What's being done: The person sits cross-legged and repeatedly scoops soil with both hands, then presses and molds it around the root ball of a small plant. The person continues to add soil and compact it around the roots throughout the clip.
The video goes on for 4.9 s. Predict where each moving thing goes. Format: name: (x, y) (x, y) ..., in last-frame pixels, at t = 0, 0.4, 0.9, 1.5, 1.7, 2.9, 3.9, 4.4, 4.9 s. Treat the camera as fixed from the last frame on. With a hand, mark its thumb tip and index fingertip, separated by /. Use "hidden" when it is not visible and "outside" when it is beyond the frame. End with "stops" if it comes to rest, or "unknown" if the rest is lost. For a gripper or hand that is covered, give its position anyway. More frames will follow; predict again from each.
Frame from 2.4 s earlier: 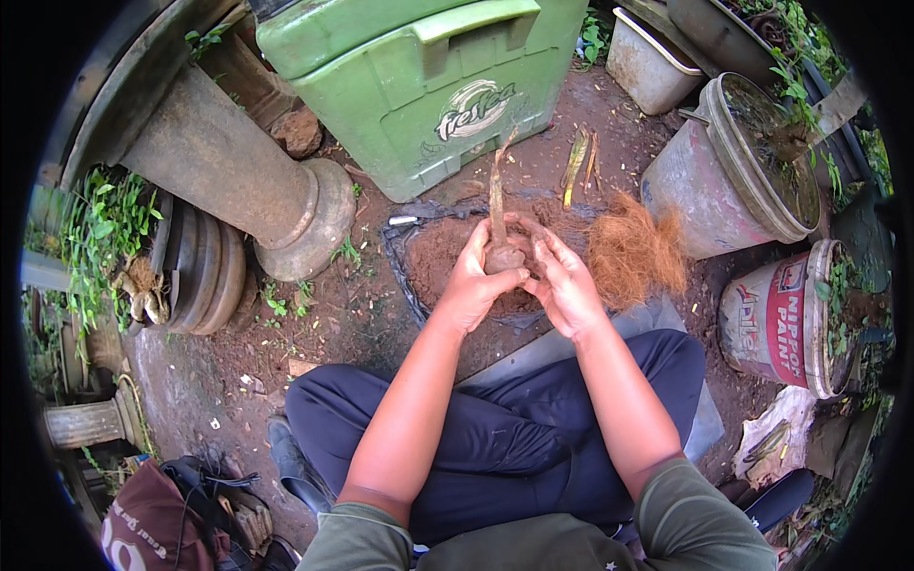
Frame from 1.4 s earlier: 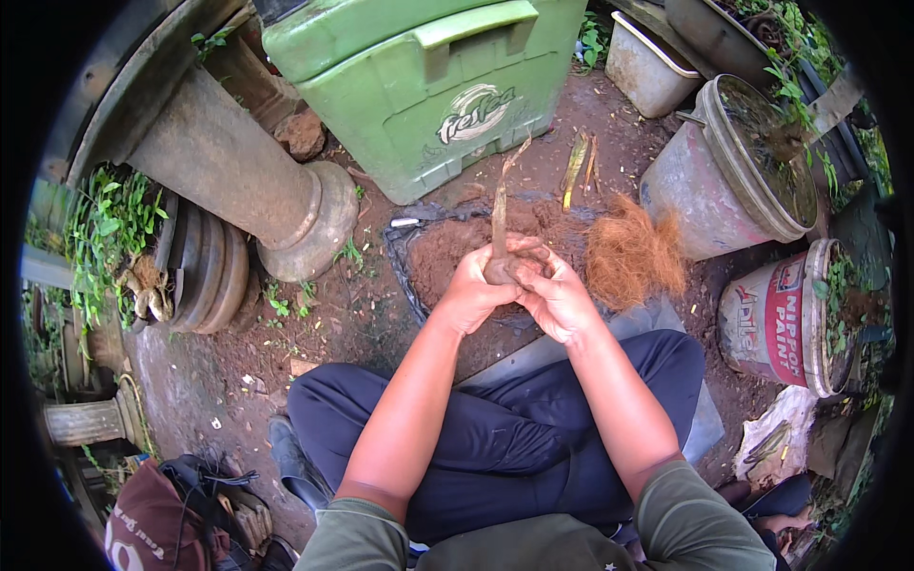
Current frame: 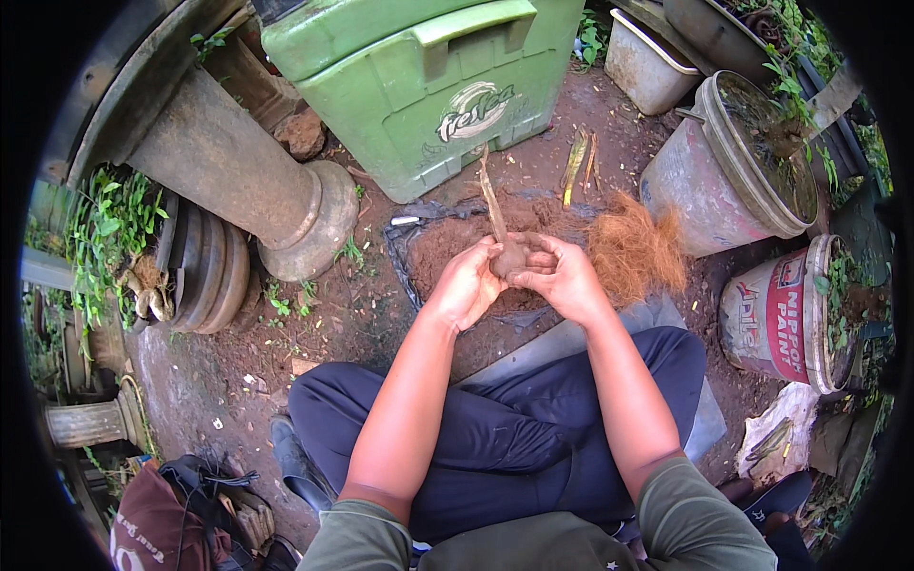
small plant with soil-covered root ball: (506, 251) (501, 245) (504, 241) (506, 239) (509, 241) (489, 242) (454, 235) (489, 236) (498, 236)
left hand: (495, 239)/(524, 236) (493, 234)/(519, 230) (497, 233)/(522, 229) (501, 232)/(518, 226) (509, 237)/(520, 231) (500, 232)/(495, 233) (472, 224)/(469, 231) (482, 222)/(490, 225) (489, 232)/(498, 225)
right hand: (513, 278)/(511, 238) (515, 275)/(511, 234) (512, 264)/(519, 230) (516, 264)/(513, 231) (508, 265)/(513, 232) (522, 264)/(517, 241) (521, 270)/(524, 251) (529, 255)/(527, 242) (514, 256)/(520, 248)

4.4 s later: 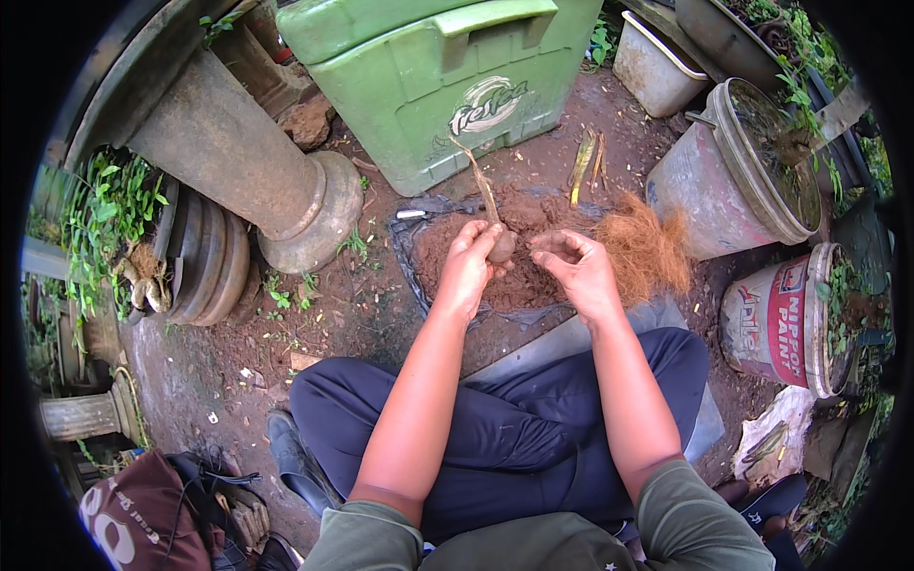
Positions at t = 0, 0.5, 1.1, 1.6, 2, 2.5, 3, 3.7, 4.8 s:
small plant with soil-covered root ball: (498, 237) (508, 238) (509, 230) (509, 230) (519, 245) (513, 246) (521, 259) (524, 264) (525, 253)
left hand: (492, 223)/(499, 225) (499, 232)/(508, 226) (519, 244)/(519, 224) (518, 247)/(520, 222) (509, 235)/(519, 223) (510, 241)/(521, 224) (533, 269)/(541, 250) (508, 234)/(532, 255) (515, 237)/(533, 232)
right hand: (538, 258)/(536, 244) (524, 258)/(530, 250) (531, 252)/(536, 240) (531, 260)/(532, 245) (523, 264)/(539, 228) (519, 273)/(517, 230) (519, 294)/(517, 242) (517, 282)/(515, 250) (551, 255)/(529, 225)

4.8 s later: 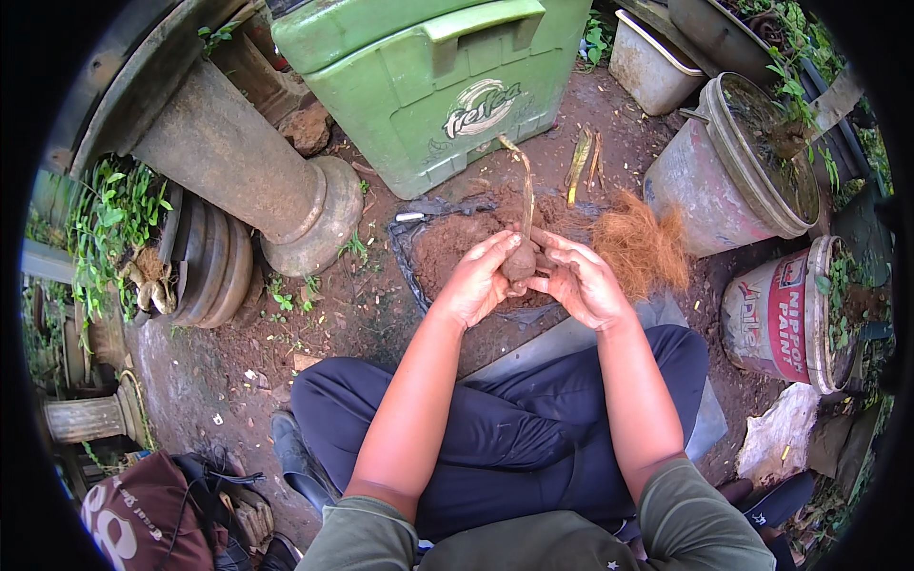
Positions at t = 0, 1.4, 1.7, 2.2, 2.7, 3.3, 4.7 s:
small plant with soil-covered root ball: (520, 253) (513, 261) (513, 249) (516, 251) (468, 230) (474, 234) (473, 226)
left hand: (510, 237)/(528, 232) (500, 240)/(520, 243) (496, 232)/(513, 233) (500, 235)/(524, 240) (466, 225)/(478, 226) (468, 221)/(481, 225) (464, 219)/(476, 216)
right hand: (544, 253)/(522, 224) (526, 257)/(525, 231) (527, 252)/(534, 228) (514, 273)/(525, 235) (543, 254)/(547, 231) (516, 221)/(521, 211) (541, 243)/(541, 229)

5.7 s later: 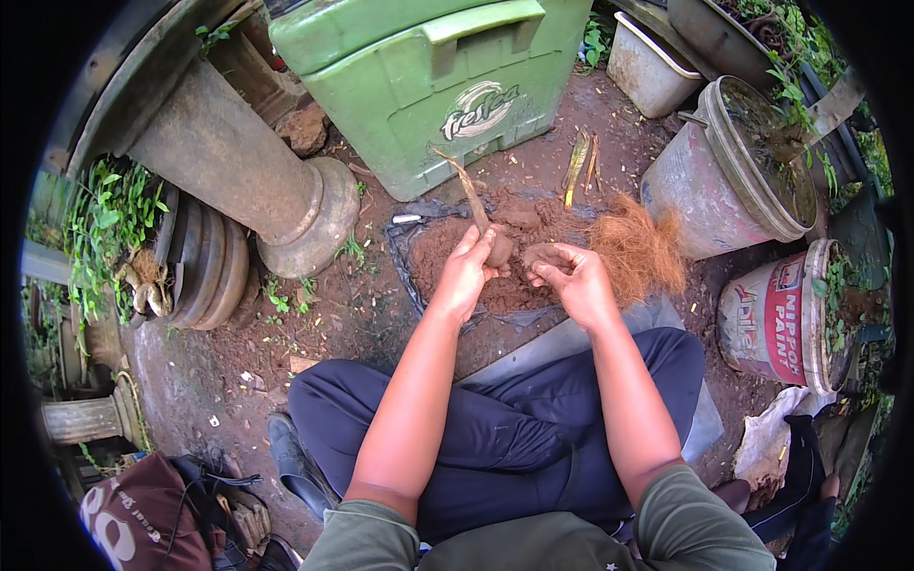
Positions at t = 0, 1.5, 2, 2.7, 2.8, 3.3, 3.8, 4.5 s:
small plant with soil-covered root ball: (494, 243) (516, 246) (514, 246) (504, 245) (502, 245) (505, 245) (472, 233) (500, 243)
left hand: (488, 231)/(501, 225) (522, 257)/(525, 239) (528, 259)/(529, 247) (520, 246)/(519, 242) (519, 246)/(518, 242) (522, 251)/(521, 247) (472, 219)/(478, 215) (519, 270)/(512, 228)
right hand: (535, 264)/(530, 254) (539, 256)/(542, 251) (538, 260)/(538, 253) (523, 275)/(531, 251) (520, 276)/(528, 252) (532, 273)/(535, 259) (553, 255)/(551, 238) (525, 250)/(517, 232)

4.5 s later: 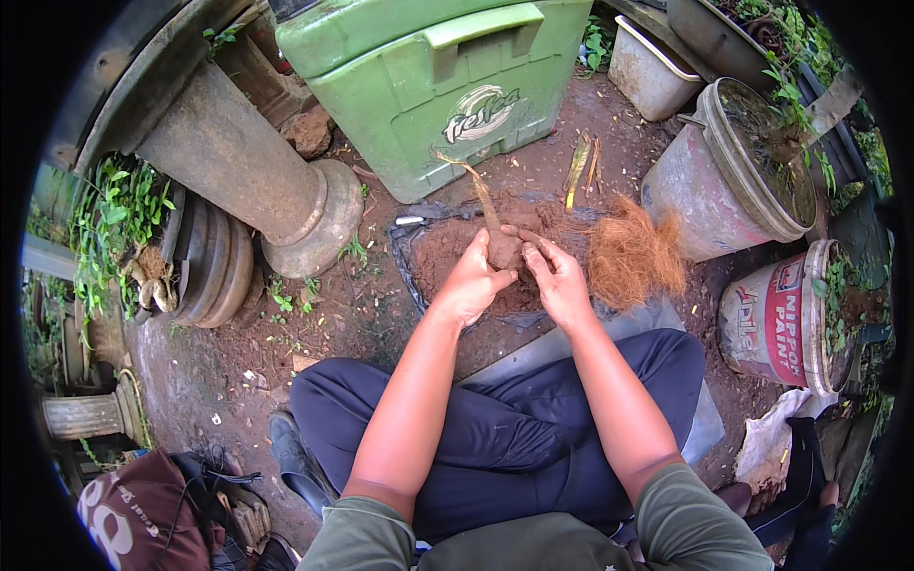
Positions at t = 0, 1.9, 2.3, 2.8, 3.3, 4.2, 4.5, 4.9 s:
small plant with soil-covered root ball: (501, 244) (519, 256) (519, 248) (518, 251) (515, 258) (521, 258) (520, 267) (527, 259)
left hand: (519, 270)/(513, 230) (533, 287)/(536, 244) (531, 278)/(533, 240) (525, 283)/(514, 235) (516, 248)/(522, 237) (516, 258)/(518, 240) (512, 261)/(515, 244) (519, 256)/(523, 238)
right hand: (525, 251)/(518, 234) (535, 258)/(525, 241) (530, 255)/(520, 236) (533, 253)/(518, 240) (529, 251)/(514, 248) (539, 247)/(522, 241) (524, 266)/(513, 252) (525, 261)/(521, 255)

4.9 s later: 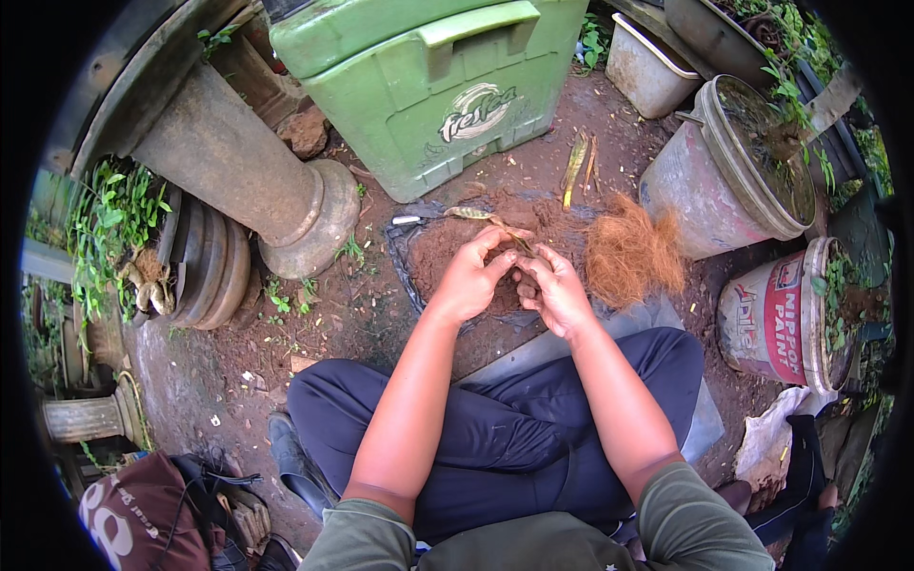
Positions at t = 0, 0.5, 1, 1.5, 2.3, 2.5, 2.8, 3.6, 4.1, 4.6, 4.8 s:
small plant with soil-covered root ball: (524, 258) (517, 256) (521, 266) (529, 263) (530, 259) (527, 254) (515, 250) (456, 235) (430, 230) stops
left hand: (516, 256)/(520, 237) (506, 245)/(508, 245) (506, 245)/(504, 242) (509, 248)/(508, 243) (515, 260)/(521, 253) (518, 254)/(516, 238) (512, 243)/(504, 223) (465, 225)/(466, 224) (435, 217)/(446, 218) stops
right hand: (522, 261)/(519, 254) (502, 267)/(510, 243) (503, 282)/(520, 255) (513, 278)/(526, 256) (516, 270)/(517, 261) (517, 268)/(517, 248) (548, 267)/(536, 214) (556, 257)/(555, 247) (494, 262)/(503, 233) (476, 256)/(483, 236) (479, 253)/(483, 235)

